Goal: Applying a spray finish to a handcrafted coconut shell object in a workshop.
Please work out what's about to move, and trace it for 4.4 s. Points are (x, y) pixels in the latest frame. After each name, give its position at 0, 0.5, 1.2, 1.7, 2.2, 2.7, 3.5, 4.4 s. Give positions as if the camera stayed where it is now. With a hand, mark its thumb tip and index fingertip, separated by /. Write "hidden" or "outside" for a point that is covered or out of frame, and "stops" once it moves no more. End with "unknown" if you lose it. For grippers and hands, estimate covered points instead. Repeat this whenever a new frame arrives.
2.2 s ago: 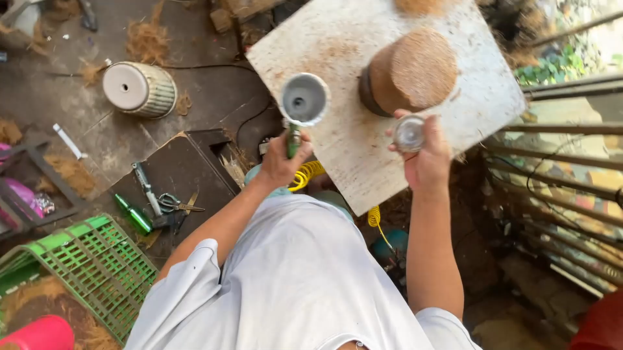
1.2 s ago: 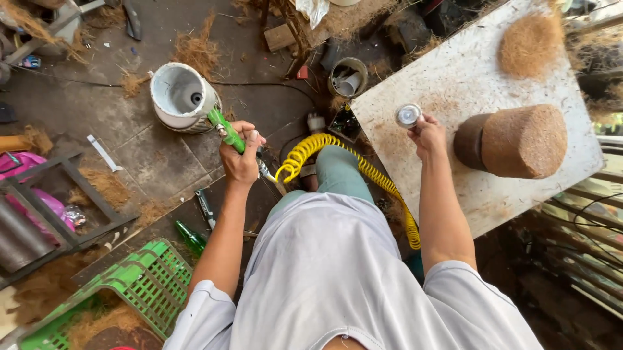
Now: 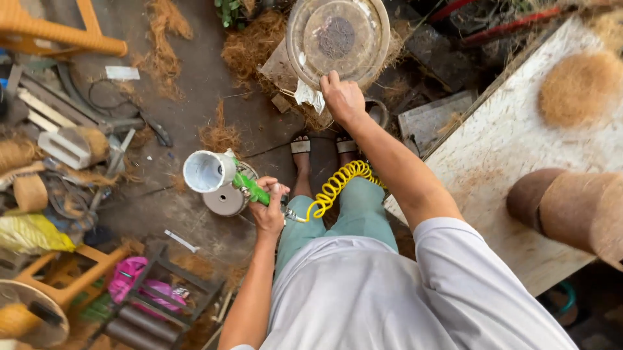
green spray gun with metal cup and yellow hose: (237, 181) (222, 162) (272, 155) (302, 164) (307, 174) (343, 171) (450, 175) (437, 146)
small round spray cup lid: hidden hidden (450, 225) (457, 247) (464, 195) stops
large round bucket lid: (338, 39) (386, 35) (475, 171) (472, 185) stops
left hand: (276, 185)/(275, 181) (257, 175)/(257, 174) (296, 178)/(297, 177) (319, 187)/(318, 184) (324, 198)/(321, 192) (344, 199)/(343, 192) (451, 252)/(433, 211) (339, 193)/(351, 176)
right hand: (331, 90)/(328, 85) (396, 35)/(393, 36) (474, 217)/(470, 218) (475, 238)/(475, 240) (499, 200)/(488, 201) (444, 214)/(443, 210) (400, 227)/(422, 223) (373, 198)/(381, 186)

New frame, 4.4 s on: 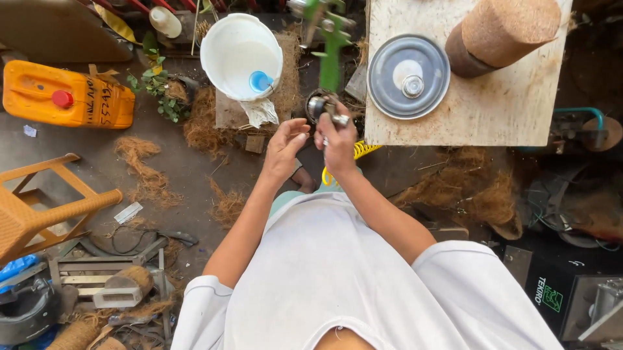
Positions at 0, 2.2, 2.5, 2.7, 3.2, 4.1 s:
green spray gun with metal cup and yellow hose: (329, 44) outside outside outside outside outside
right hand: (323, 115)/(323, 104) outside outside outside outside outside

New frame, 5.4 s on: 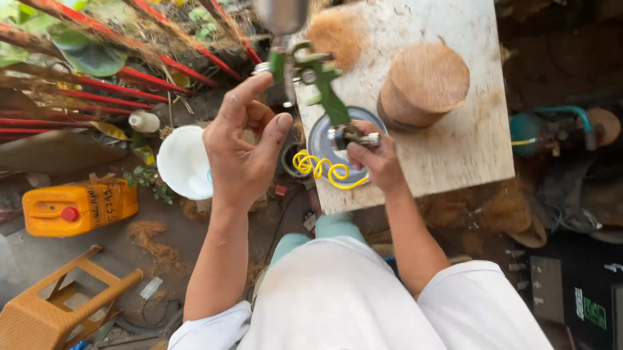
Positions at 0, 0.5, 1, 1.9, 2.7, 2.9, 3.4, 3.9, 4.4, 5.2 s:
green spray gun with metal cup and yellow hose: (310, 74) (404, 164) (253, 225) (205, 283) (195, 264) (194, 259) (211, 258) (216, 256) (210, 251) (202, 228)
small blue plastic scoop: hidden (215, 173) (215, 173) (215, 173) (201, 173) (197, 157) (219, 143) (219, 149) (220, 159) (217, 151)
left hand: (284, 110)/(264, 76) (331, 235)/(325, 208) (301, 233)/(295, 227) (217, 278)/(220, 275) (199, 261)/(203, 258) (199, 259)/(205, 257) (214, 259)/(219, 252) (220, 256)/(219, 250) (211, 252)/(211, 248) (204, 237)/(213, 237)
right hand: (351, 144)/(351, 125) (396, 225)/(400, 209) (322, 261)/(309, 245) (202, 181)/(225, 172) (206, 177)/(203, 175) (200, 165)/(198, 163) (221, 142)/(220, 143) (213, 147)/(214, 147) (203, 151)/(206, 152) (210, 145)/(207, 150)

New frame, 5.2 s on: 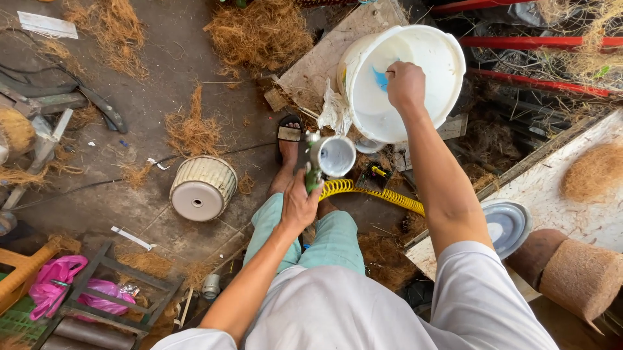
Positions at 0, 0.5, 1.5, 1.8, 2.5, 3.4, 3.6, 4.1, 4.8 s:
green spray gun with metal cup and yellow hose: (319, 162) (331, 107) (346, 112) (347, 113) (347, 116) (345, 140) (351, 150) (390, 191) (437, 234)
small round spray cup lid: (482, 244) (482, 244) (482, 244) (482, 244) (482, 244) (482, 244) (482, 244) (479, 242) (468, 239)
small blue plastic scoop: (381, 80) (414, 89) (417, 116) (418, 118) (426, 112) (388, 118) stops
left hand: (321, 182)/(314, 180) (324, 136)/(316, 134) (335, 138)/(325, 134) (333, 138)/(326, 134) (335, 143)/(327, 135) (338, 166)/(328, 158) (346, 175)/(338, 167) (388, 217)/(375, 204) (426, 263)/(415, 250)
right hand: (399, 78)/(397, 84) (426, 103)/(425, 102) (437, 130)/(440, 139) (435, 132)/(440, 141) (438, 132)/(436, 131) (393, 141)/(389, 132) (408, 158)/(412, 149) (467, 243)/(500, 244) (468, 244)/(479, 244)

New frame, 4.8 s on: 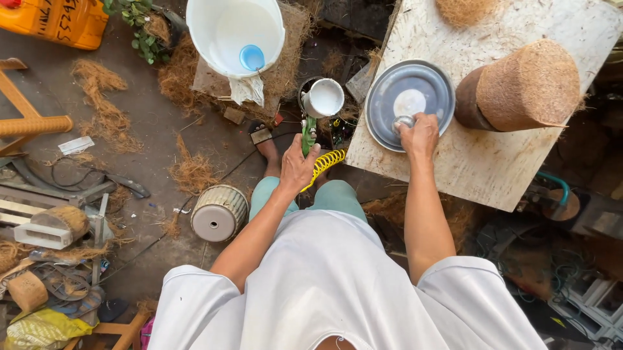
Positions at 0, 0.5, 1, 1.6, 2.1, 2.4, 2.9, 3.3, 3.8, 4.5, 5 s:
green spray gun with metal cup and yellow hose: (313, 117) (336, 110) (339, 112) (343, 128) (329, 132) (321, 133) (309, 134) (283, 137) (231, 142) (185, 129) (182, 133)
small round spray cup lid: (404, 124) (387, 90) (373, 98) (354, 106) (345, 110) (332, 111) (317, 107) (288, 109) (223, 116) (171, 105) (170, 108)
large round bucket lid: (410, 103) (410, 103) (410, 103) (410, 103) (407, 108) (407, 107) (452, 110) (462, 65) (333, 15) (281, 18) (251, 32)
left hand: (317, 145)/(311, 143) (338, 138)/(331, 136) (339, 143)/(332, 136) (343, 156)/(334, 152) (334, 155)/(326, 152) (325, 156)/(318, 157) (316, 154)/(310, 157) (297, 161)/(292, 161) (248, 160)/(247, 165) (206, 146)/(207, 151) (201, 146)/(203, 152)
right hand: (400, 127)/(412, 121) (385, 109)/(387, 101) (367, 120)/(367, 105) (351, 140)/(375, 76) (381, 151)/(385, 148) (378, 146)/(383, 144) (464, 142)/(470, 134) (519, 111)/(517, 97) (366, 58)/(359, 52) (301, 64)/(291, 58) (273, 80)/(276, 79)

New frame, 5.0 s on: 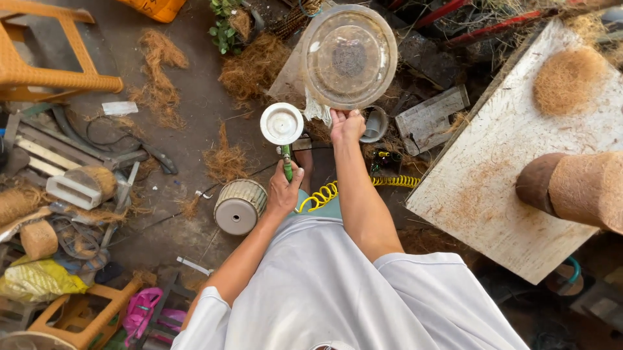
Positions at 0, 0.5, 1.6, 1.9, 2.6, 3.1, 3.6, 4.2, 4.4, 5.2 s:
green spray gun with metal cup and yellow hose: (285, 149) (282, 139) (475, 221) (549, 291) (586, 329) (607, 342) outside outside outside outside
small round spray cup lid: (281, 123) (277, 113) (502, 204) (588, 291) outside outside outside outside outside outside
large round bucket lid: (349, 56) (349, 52) (361, 73) stops
left hand: (301, 166)/(297, 170) (298, 162)/(295, 166) (459, 260)/(456, 245) (502, 310)/(508, 296) (495, 343)/(510, 322) (487, 281)/(490, 260) (569, 255)/(555, 230) (525, 259)/(515, 239) (529, 251)/(519, 233) outside/(582, 181)
right hand: (359, 108)/(359, 107) (347, 78)/(356, 71) (483, 280)/(532, 253) (522, 296)/(540, 276) (563, 319)/(556, 309) (584, 334)/(576, 326) outside/(618, 332) outside outside outside

